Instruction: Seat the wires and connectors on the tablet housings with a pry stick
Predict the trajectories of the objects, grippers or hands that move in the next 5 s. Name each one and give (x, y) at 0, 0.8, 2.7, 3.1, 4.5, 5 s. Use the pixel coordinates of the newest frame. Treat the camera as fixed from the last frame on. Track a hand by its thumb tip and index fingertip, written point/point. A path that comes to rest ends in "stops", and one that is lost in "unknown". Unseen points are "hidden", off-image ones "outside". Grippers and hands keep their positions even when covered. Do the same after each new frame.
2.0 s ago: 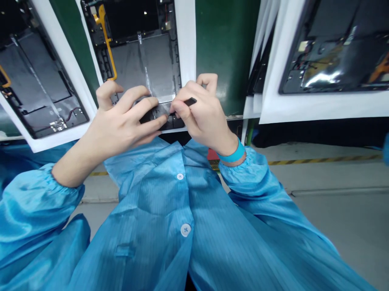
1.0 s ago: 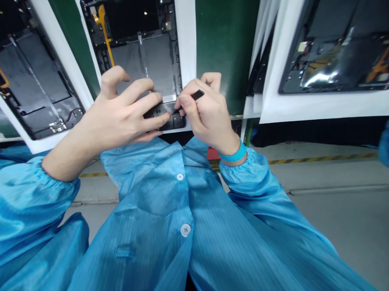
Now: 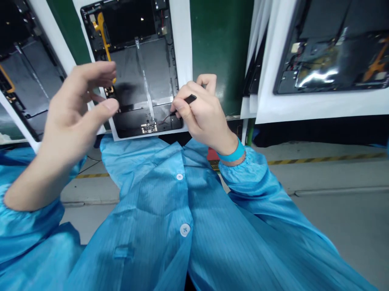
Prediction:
black pry stick: (184, 104) (191, 101) (278, 170) (257, 167) hidden (100, 86)
black tablet housing on white sheet: (136, 61) (136, 61) hidden (233, 5) (35, 95) (35, 95)
left hand: (126, 103)/(121, 67) (96, 118)/(98, 96) unknown
right hand: (176, 100)/(169, 114) (182, 96)/(173, 111) (338, 157)/(259, 164) (285, 149)/(245, 162) unknown

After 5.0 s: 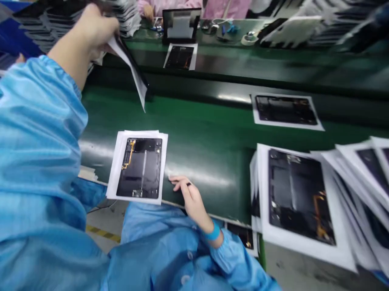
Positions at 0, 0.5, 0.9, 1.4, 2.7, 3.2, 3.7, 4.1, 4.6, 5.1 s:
black pry stick: (186, 184) (225, 245) (256, 219) (234, 172) (225, 189) (225, 191) (225, 195) (221, 187) (230, 193) (225, 195)
black tablet housing on white sheet: (131, 66) (330, 89) (217, 180) (194, 179) (198, 168) stops
left hand: (123, 28)/(121, 13) (287, 44)/(309, 63) (191, 195)/(178, 164) (192, 215)/(167, 189) (182, 199)/(181, 176) (196, 199)/(201, 195) (196, 199)/(203, 192) (196, 200)/(203, 192) (198, 199)/(204, 197) (197, 199)/(204, 196)
right hand: (182, 178)/(174, 192) (225, 257)/(191, 240) (283, 217)/(252, 217) (249, 168)/(234, 170) (218, 187)/(214, 189) (219, 189)/(214, 192) (219, 192)/(213, 196) (212, 184)/(211, 190) (226, 187)/(217, 192) (223, 191)/(212, 193)

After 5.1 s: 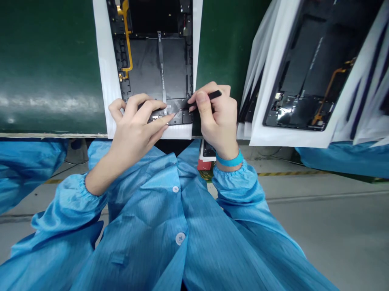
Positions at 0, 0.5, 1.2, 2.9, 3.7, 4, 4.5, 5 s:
black pry stick: (204, 99) (205, 104) (192, 109) (219, 97) (203, 107) (200, 106) (197, 111) (192, 110)
left hand: (163, 124)/(174, 117) (161, 126)/(170, 114) (162, 115)/(159, 118) (174, 109)/(173, 113) (162, 110)/(158, 110) (168, 113)/(167, 110) (165, 121)/(164, 119) (162, 122)/(165, 125)
right hand: (199, 91)/(184, 106) (203, 96)/(186, 111) (188, 102)/(179, 119) (220, 84)/(193, 109) (200, 100)/(185, 112) (202, 98)/(186, 111) (195, 102)/(181, 114) (187, 103)/(176, 116)

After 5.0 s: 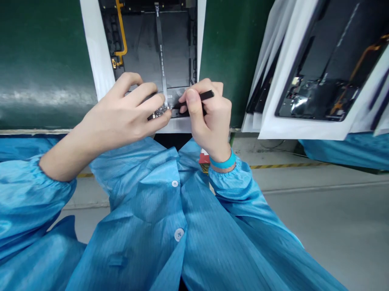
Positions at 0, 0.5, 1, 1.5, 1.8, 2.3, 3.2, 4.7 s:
left hand: (161, 114)/(165, 118) (162, 120)/(161, 114) (164, 120)/(161, 115) (161, 120)/(161, 114) (162, 121)/(161, 115) (164, 120)/(163, 115) (170, 117)/(157, 115) (166, 117)/(163, 117)
right hand: (190, 91)/(176, 107) (191, 91)/(181, 109) (192, 90)/(178, 107) (190, 90)/(178, 107) (192, 90)/(179, 107) (193, 89)/(180, 108) (189, 92)/(178, 112) (183, 86)/(178, 106)

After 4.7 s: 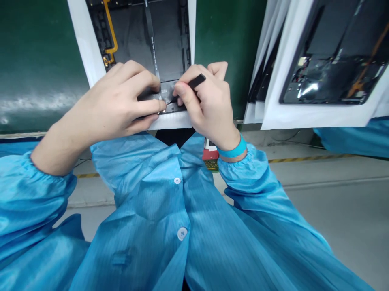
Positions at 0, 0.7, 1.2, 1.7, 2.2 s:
black pry stick: (187, 87) (211, 73) (219, 74) (234, 72) (140, 82)
black tablet housing on white sheet: (143, 34) (143, 34) (143, 34) (139, 40) outside
left hand: (160, 113)/(160, 113) (159, 114)/(160, 113) (153, 114)/(161, 96) (71, 27)/(87, 46) outside
right hand: (174, 79)/(172, 101) (203, 56)/(191, 87) (217, 55)/(194, 86) (270, 32)/(219, 84) (128, 47)/(134, 98)

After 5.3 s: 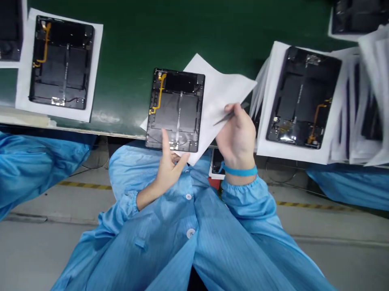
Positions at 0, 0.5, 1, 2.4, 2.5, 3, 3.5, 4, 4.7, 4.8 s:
black pry stick: (225, 118) (237, 115) (237, 111) (258, 112) (254, 106) (238, 120) (236, 128) (226, 99) (215, 95) (214, 96)
black tablet housing: (175, 110) (175, 106) (184, 110) (194, 106) (190, 105) (185, 102) (185, 103) (183, 101) (181, 102) (180, 104)
white protective sheet: (207, 105) (203, 97) (195, 101) (183, 111) (180, 109) (179, 106) (180, 106) (177, 105) (175, 106) (175, 107)
left hand: (190, 154)/(164, 130) (159, 114)/(153, 94) (171, 83)/(171, 62) (185, 48)/(191, 53) (177, 50)/(183, 55) (155, 102)/(158, 89) (156, 92)/(158, 75) (161, 57)/(158, 50) (161, 33)/(146, 44) (159, 37)/(145, 40)
right hand: (235, 98)/(224, 111) (237, 108)/(219, 118) (234, 106)/(217, 120) (269, 99)/(244, 117) (262, 90)/(239, 111) (240, 108)/(223, 127) (239, 114)/(226, 131) (223, 91)/(218, 108) (210, 102)/(214, 105) (208, 102)/(213, 106)

